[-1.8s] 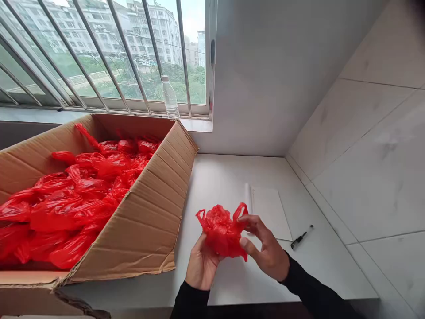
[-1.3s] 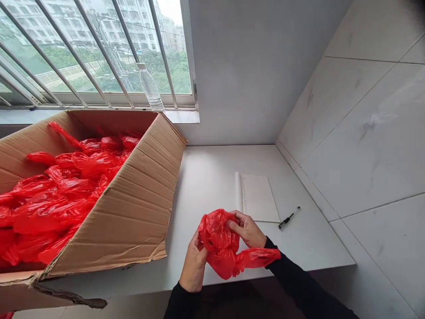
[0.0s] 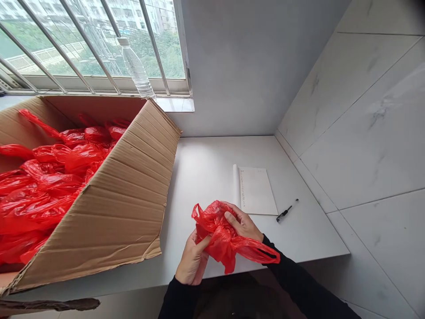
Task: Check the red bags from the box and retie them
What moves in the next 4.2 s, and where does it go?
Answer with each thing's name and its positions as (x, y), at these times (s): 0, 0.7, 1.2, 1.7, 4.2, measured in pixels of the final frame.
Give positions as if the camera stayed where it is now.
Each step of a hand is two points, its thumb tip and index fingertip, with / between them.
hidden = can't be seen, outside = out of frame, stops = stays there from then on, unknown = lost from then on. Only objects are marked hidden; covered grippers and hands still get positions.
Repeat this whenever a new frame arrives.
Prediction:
red plastic bag: (218, 233) (214, 228) (215, 225) (217, 226) hidden
left hand: (215, 232)/(215, 222) (211, 228)/(209, 220) (212, 227)/(207, 213) (214, 226)/(214, 218) (93, 205)/(81, 208)
right hand: (226, 215)/(220, 205) (227, 220)/(221, 212) (227, 219)/(219, 212) (227, 224)/(219, 219) unknown

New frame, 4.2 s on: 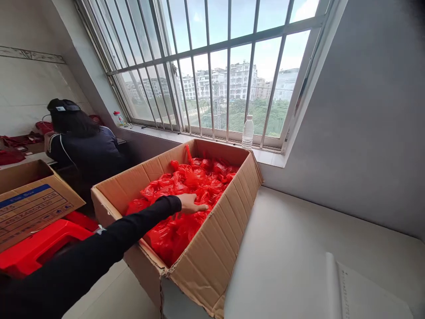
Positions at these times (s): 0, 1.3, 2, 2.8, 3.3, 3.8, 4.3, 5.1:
pen cap with black clip: hidden outside outside outside outside (365, 299) (319, 251) (319, 251)
left hand: (206, 213)/(197, 209) outside/(323, 308) outside (266, 228)/(263, 222) (277, 236)/(275, 228) (333, 277)/(322, 287) (296, 237)/(295, 253) (296, 237)/(296, 253)

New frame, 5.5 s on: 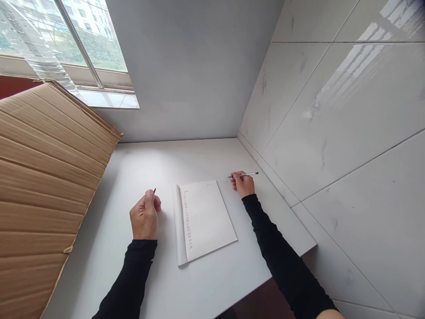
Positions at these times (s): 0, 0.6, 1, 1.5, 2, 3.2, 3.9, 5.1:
clear pen with black grip: (243, 175) (233, 182) (222, 186) (224, 245) (226, 254) (231, 249) (229, 250) (236, 249)
pen cap with black clip: (154, 191) (179, 195) (164, 203) (164, 203) (166, 201) stops
left hand: (151, 191)/(159, 206) (176, 196)/(180, 204) (171, 194)/(177, 195) (168, 193)/(170, 207) (170, 192)/(172, 208) stops
right hand: (235, 175)/(232, 176) (219, 181)/(216, 183) (208, 188)/(205, 191) (204, 258)/(200, 255) (207, 260)/(201, 263) (210, 257)/(206, 261) (209, 258)/(205, 261) (214, 254)/(208, 256)

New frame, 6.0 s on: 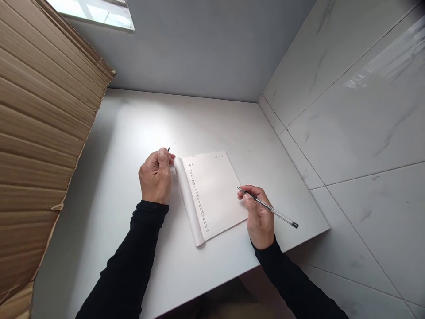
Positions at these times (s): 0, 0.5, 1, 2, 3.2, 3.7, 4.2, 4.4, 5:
clear pen with black grip: (267, 206) (256, 147) (237, 157) (222, 156) (222, 154) (226, 149) (222, 155) (221, 154) (225, 152)
pen cap with black clip: (168, 151) (161, 154) (161, 150) (162, 149) (162, 149) (179, 151) (175, 148) stops
left hand: (165, 150)/(173, 167) (156, 154)/(166, 167) (159, 155)/(168, 163) (160, 153)/(172, 160) (160, 153)/(173, 159) (182, 157)/(184, 151) (180, 156)/(175, 146) stops
right hand: (248, 195)/(242, 191) (237, 145)/(233, 145) (220, 155)/(215, 158) (205, 162)/(202, 163) (205, 161)/(203, 163) (208, 152)/(209, 153) (206, 159)/(204, 161) (207, 158)/(204, 160) (210, 157)/(208, 159)

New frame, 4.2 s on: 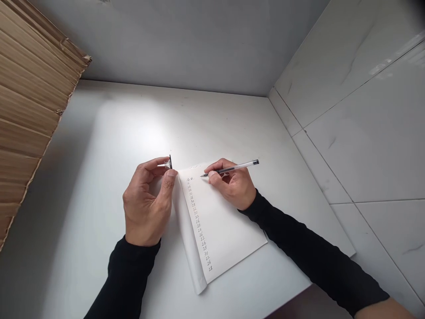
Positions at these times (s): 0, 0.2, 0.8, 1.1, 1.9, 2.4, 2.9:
clear pen with black grip: (230, 169) (230, 168) (234, 166) (254, 158) (235, 164) (234, 164) (227, 168)
pen cap with black clip: (169, 163) (169, 164) (169, 163) (169, 163) (188, 172) (193, 175) (201, 180)
left hand: (176, 173)/(169, 160) (175, 172)/(170, 161) (176, 172)/(171, 160) (175, 172)/(173, 161) (187, 181)/(191, 167) (188, 182)/(195, 171) (194, 190)/(204, 176)
right hand: (210, 174)/(207, 176) (211, 174)/(208, 176) (216, 171)/(213, 174) (236, 156)/(231, 160) (224, 164)/(217, 166) (224, 162)/(217, 165) (215, 170)/(204, 177)

